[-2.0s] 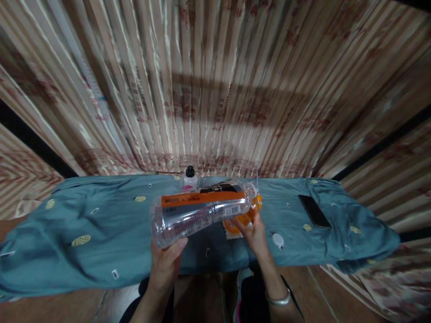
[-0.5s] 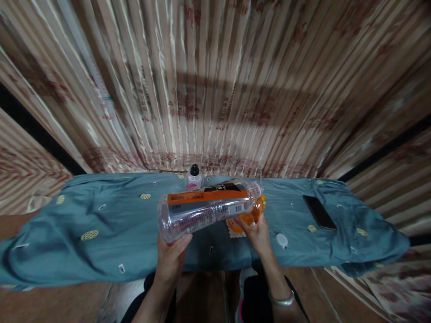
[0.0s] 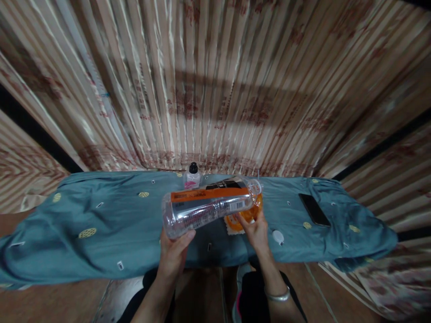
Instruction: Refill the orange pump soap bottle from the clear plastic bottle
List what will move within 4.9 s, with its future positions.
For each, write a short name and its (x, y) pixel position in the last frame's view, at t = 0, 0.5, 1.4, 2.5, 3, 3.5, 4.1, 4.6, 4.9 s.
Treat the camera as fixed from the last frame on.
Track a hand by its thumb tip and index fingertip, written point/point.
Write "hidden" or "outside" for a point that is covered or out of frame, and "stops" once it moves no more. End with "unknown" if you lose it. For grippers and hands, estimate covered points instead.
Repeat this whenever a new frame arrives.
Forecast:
left hand: (193, 228)/(186, 210) (191, 228)/(181, 206) (193, 224)/(178, 201) (193, 225)/(182, 202) (188, 220)/(177, 198) (188, 221)/(177, 200) (187, 223)/(178, 201) (184, 222)/(176, 202) (183, 222)/(175, 204)

